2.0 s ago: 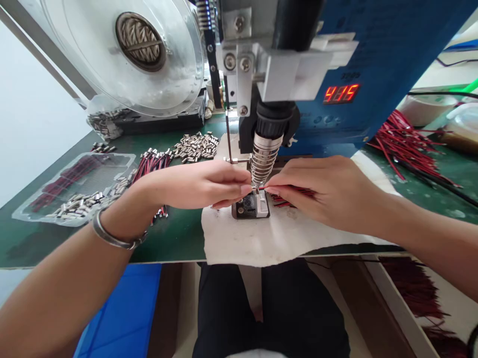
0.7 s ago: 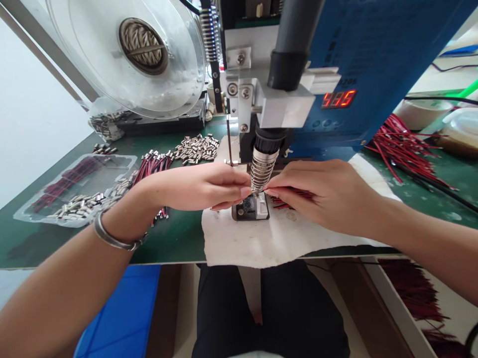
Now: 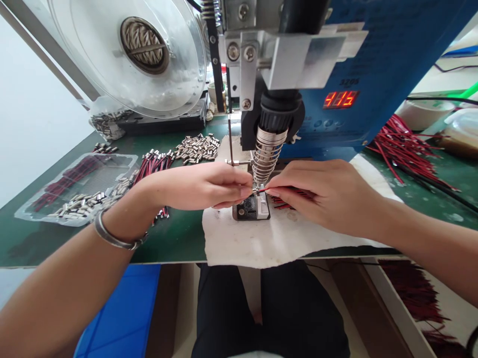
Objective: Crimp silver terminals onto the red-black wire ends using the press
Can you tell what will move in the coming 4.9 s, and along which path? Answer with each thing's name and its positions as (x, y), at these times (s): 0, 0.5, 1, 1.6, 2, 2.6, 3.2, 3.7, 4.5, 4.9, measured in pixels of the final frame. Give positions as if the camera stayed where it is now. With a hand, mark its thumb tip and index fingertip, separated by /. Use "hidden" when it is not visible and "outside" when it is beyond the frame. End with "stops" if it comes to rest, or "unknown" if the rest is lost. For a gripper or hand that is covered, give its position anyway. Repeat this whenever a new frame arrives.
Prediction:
red-black wire: (293, 190) (293, 190) (296, 201) (294, 195) (294, 193) stops
left hand: (247, 197)/(237, 206) (245, 198)/(238, 207) (249, 207)/(237, 216) (252, 197)/(243, 219) (250, 198)/(239, 214) (254, 198)/(241, 217) (238, 167)/(203, 172) (240, 169)/(206, 170) stops

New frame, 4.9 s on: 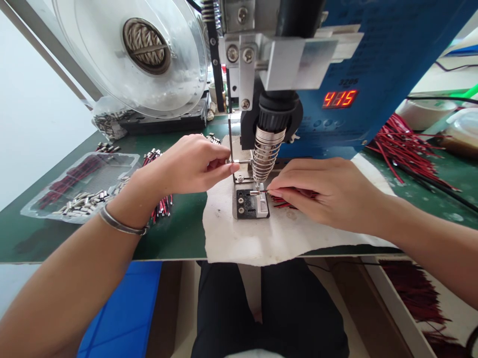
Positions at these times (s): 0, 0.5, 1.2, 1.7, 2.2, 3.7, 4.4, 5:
red-black wire: (294, 190) (294, 189) (294, 189) (294, 189) (293, 191) (125, 169) hidden hidden
silver terminal: (255, 193) (255, 192) (255, 193) (254, 193) (254, 192) (138, 142) hidden hidden
left hand: (237, 169)/(208, 170) (237, 170)/(207, 170) (237, 167)/(208, 173) (236, 167)/(207, 173) (236, 166)/(206, 170) (134, 188)/(116, 211) (122, 166)/(103, 184) (103, 199)/(101, 199)
right hand: (277, 188)/(270, 201) (277, 188)/(270, 201) (276, 189)/(270, 199) (277, 188)/(271, 198) (277, 188)/(271, 199) (297, 225)/(288, 222) (320, 198)/(315, 201) (301, 202)/(290, 199)

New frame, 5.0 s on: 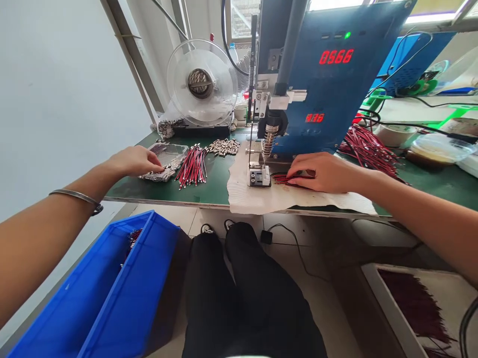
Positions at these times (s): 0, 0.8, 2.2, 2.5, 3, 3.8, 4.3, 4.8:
silver terminal: hidden hidden hidden hidden hidden (222, 153) (238, 151) (251, 149)
left hand: (163, 170)/(160, 170) (164, 149)/(148, 152) (158, 141)/(134, 153) (153, 143)/(133, 150) (169, 134)/(156, 138) (228, 154)/(233, 143) (245, 150)/(242, 153) (252, 147)/(251, 149)
right hand: (293, 179)/(287, 181) (282, 182)/(283, 182) unknown

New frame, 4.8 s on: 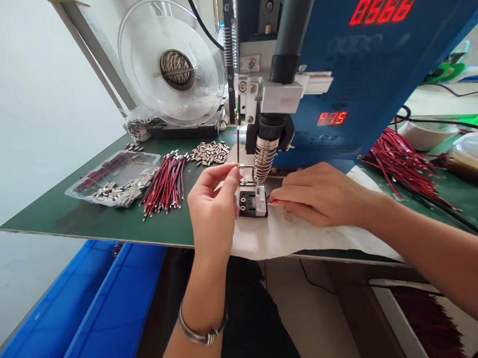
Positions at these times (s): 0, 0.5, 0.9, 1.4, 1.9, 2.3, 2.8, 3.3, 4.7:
red-black wire: (279, 202) (290, 195) (289, 189) stops
silver terminal: (239, 168) (248, 180) (250, 184) (252, 185) (252, 186) (253, 186) (253, 187) (255, 189) (257, 190)
left hand: (240, 166)/(238, 168) (246, 178)/(242, 182) (249, 179)/(248, 185) (252, 180)/(249, 186) (252, 179)/(249, 185) (252, 180)/(249, 186) (252, 180)/(250, 186) (253, 183)/(251, 188) (255, 186)/(253, 193)
right hand: (279, 201)/(274, 203) (271, 197)/(274, 201) (273, 192)/(271, 195) (273, 189)/(270, 193) (274, 187)/(269, 195) (273, 189)/(274, 196) (275, 189)/(270, 192) (274, 192)/(273, 199) (273, 190)/(274, 199)

